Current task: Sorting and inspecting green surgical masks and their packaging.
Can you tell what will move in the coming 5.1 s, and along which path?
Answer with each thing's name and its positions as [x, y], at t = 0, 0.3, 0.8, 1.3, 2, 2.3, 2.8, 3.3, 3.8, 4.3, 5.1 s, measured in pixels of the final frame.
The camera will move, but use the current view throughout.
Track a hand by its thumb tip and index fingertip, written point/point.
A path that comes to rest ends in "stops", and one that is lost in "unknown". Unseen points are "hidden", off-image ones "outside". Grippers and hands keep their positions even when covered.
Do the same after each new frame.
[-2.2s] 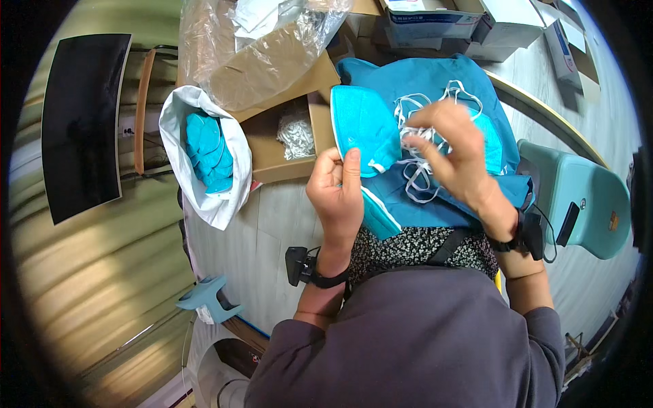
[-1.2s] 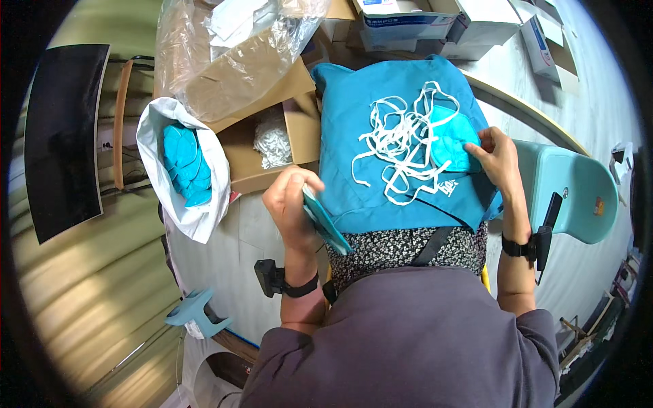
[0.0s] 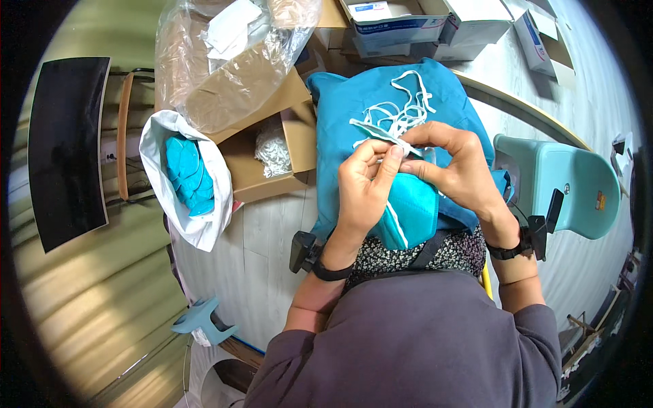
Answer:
bunch of teal folded masks: [410, 209] [405, 214] [409, 208] [380, 204] [406, 212] [380, 222] [350, 247] [371, 224] [355, 235] [352, 221] [318, 194]
teal folded mask: [388, 140] [369, 134] [381, 124] [353, 131] [367, 150] [334, 161] [385, 172] [357, 150] [338, 163] [309, 163] [290, 198]
left hand: [398, 150]/[401, 149] [383, 149]/[393, 154] [407, 160]/[395, 155] [351, 163]/[354, 160] [381, 167]/[372, 158] [347, 186]/[335, 168] [352, 194]/[361, 190] [354, 177]/[352, 183] [329, 193]/[333, 192] [322, 185]/[319, 170] [283, 170]/[307, 176]
right hand: [408, 166]/[408, 143] [397, 167]/[399, 148] [405, 152]/[409, 147] [428, 123]/[426, 105] [405, 128]/[408, 128] [467, 80]/[466, 77] [394, 152]/[382, 139] [383, 137]/[393, 122] [410, 123]/[411, 118] [397, 169]/[383, 167] [331, 225]/[324, 188]

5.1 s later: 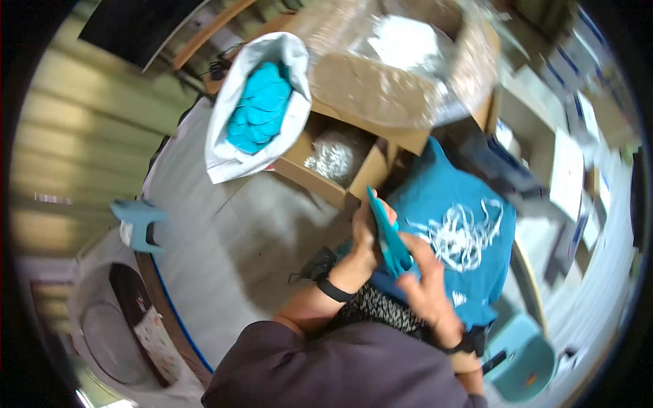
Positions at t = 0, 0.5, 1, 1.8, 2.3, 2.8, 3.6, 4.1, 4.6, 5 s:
bunch of teal folded masks: [390, 237] [388, 164] [265, 98] hidden hidden hidden hidden hidden hidden hidden
teal folded mask: [387, 228] [386, 159] [264, 94] hidden hidden hidden hidden hidden hidden hidden
bunch of white elastic straps: [459, 235] [459, 235] [459, 235] [432, 240] [368, 151] [344, 136] hidden hidden hidden hidden
white and blue mask packets: hidden hidden hidden [508, 135] [508, 135] [508, 135] [480, 152] [539, 149] [482, 223] [462, 241]
left hand: [371, 190]/[385, 212] [376, 173]/[379, 161] [273, 111]/[264, 119] [341, 153]/[341, 152] [378, 244]/[382, 219] [395, 235]/[395, 213] [438, 195]/[447, 175] [449, 206]/[459, 185] [432, 311]/[439, 311] [397, 247]/[394, 222]
right hand: [391, 271]/[404, 239] [439, 214]/[443, 193] [513, 232]/[524, 218] [420, 254]/[432, 235] [344, 158]/[355, 134] [464, 189]/[460, 188] [495, 133]/[497, 142] [562, 155]/[559, 155] [523, 235]/[514, 224] [498, 261]/[493, 253]

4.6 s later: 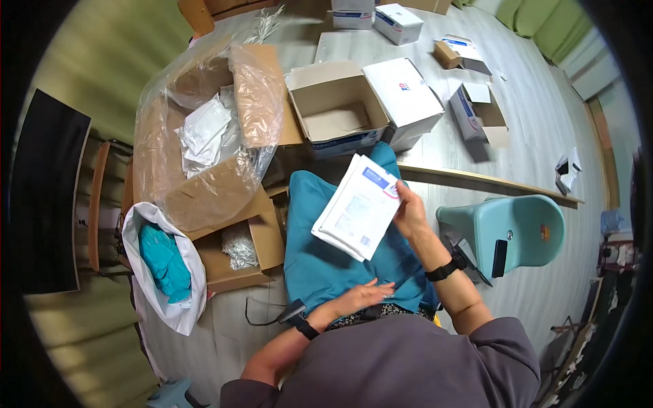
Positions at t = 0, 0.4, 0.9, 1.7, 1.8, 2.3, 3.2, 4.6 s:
white and blue mask packets: [358, 207] [360, 231] [356, 229] [355, 254] [361, 255] [370, 263] [354, 262] [345, 218]
left hand: [381, 298]/[391, 290] [316, 282]/[301, 267] [299, 260]/[293, 242] [354, 250]/[350, 243] [362, 250]/[360, 243] [373, 257]/[369, 248] [336, 247]/[331, 251] [287, 226]/[292, 216]
right hand: [397, 182]/[382, 182] [399, 216]/[391, 214] [397, 217]/[389, 212] [379, 244]/[380, 229] [372, 245]/[376, 231] [373, 246]/[375, 245] [354, 210]/[356, 211] [390, 221]/[372, 219]

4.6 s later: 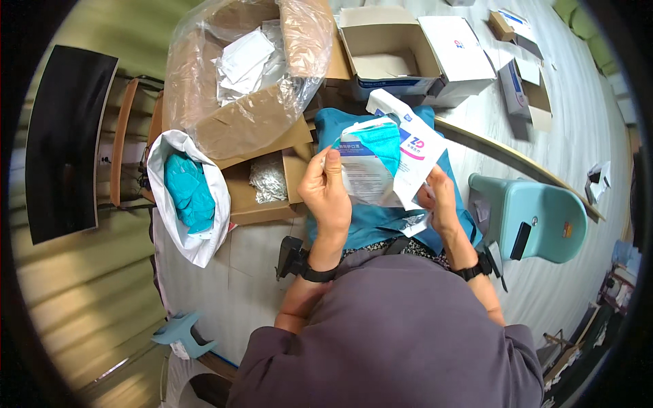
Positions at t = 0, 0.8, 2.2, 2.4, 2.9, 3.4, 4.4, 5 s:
white and blue mask packets: [390, 158] [388, 170] [206, 73] [242, 76] stops
teal folded mask with ear loops: [373, 151] [379, 177] [311, 182] [336, 181] [395, 129] [425, 115] [406, 116] [402, 134]
teal folded mask with ear loops: hidden hidden [261, 202] [291, 204] [351, 213] stops
left hand: [333, 154]/[338, 146] [387, 193]/[369, 159] [285, 172]/[286, 164] [311, 172]/[311, 165] [358, 173]/[353, 171] [382, 158]/[365, 131] [398, 157]/[394, 159] [315, 143]/[368, 161]
right hand: [435, 170]/[415, 165] [431, 176]/[422, 167] [298, 29]/[309, 38] [275, 37]/[304, 21] [425, 128]/[426, 131] [456, 120]/[454, 120] [439, 112]/[438, 117] [430, 134]/[427, 143]

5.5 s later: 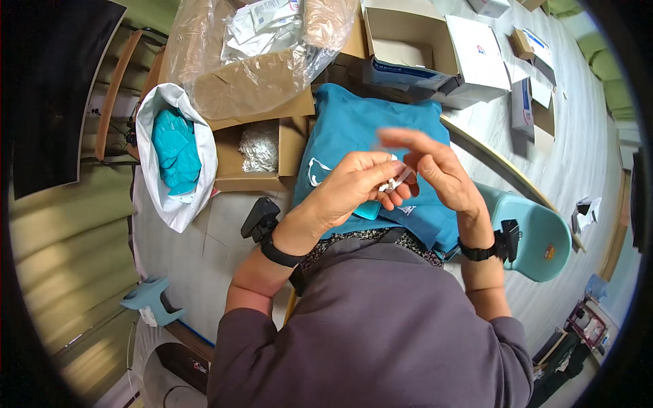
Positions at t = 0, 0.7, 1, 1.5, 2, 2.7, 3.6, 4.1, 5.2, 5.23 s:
teal folded mask with ear loops: [396, 182] [393, 177] [416, 203] [424, 220] [394, 181] [387, 172] [383, 191] stops
teal folded mask with ear loops: [366, 208] [366, 208] [366, 208] [366, 208] [366, 208] [353, 190] [352, 158] [354, 159] [372, 142] [379, 138]
left hand: [400, 159]/[409, 181] [392, 210]/[382, 235] [374, 222]/[360, 247] [377, 214]/[364, 234] [384, 169]/[404, 180] [324, 169]/[328, 174] [340, 164]/[332, 159] [343, 160]/[337, 147] [386, 199]/[386, 198] [381, 199]/[380, 201]
right hand: [416, 159]/[391, 142] [433, 176]/[465, 195] [459, 159]/[488, 182] [474, 153]/[499, 177] [429, 177]/[462, 191] [391, 210]/[399, 209] [383, 148]/[386, 158] [391, 144]/[394, 152] [413, 124]/[408, 132] [422, 120]/[416, 126]

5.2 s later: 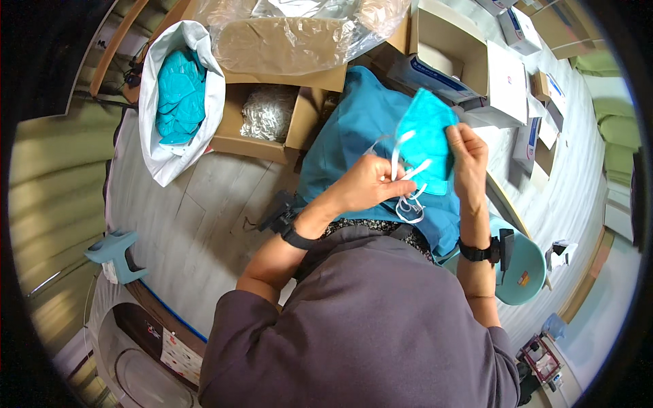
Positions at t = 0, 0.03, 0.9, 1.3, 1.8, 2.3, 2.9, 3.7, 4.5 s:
teal folded mask with ear loops: [426, 133] [435, 131] [423, 161] [427, 166] [427, 160] [463, 188] [457, 170] [439, 184] [423, 179]
left hand: [410, 192]/[408, 190] [407, 190]/[404, 192] [336, 96]/[367, 146] [399, 153]/[398, 183] [412, 174]/[406, 203] [414, 206]/[395, 228] [400, 178]/[401, 197] [388, 159]/[397, 163] [405, 141]/[395, 147]
right hand: [449, 129]/[442, 134] [458, 127]/[450, 131] [426, 155]/[427, 164] [404, 192]/[397, 142] [418, 166]/[420, 172] [474, 149]/[487, 175] [447, 166]/[464, 187] [449, 170]/[464, 191] [442, 165]/[455, 186]

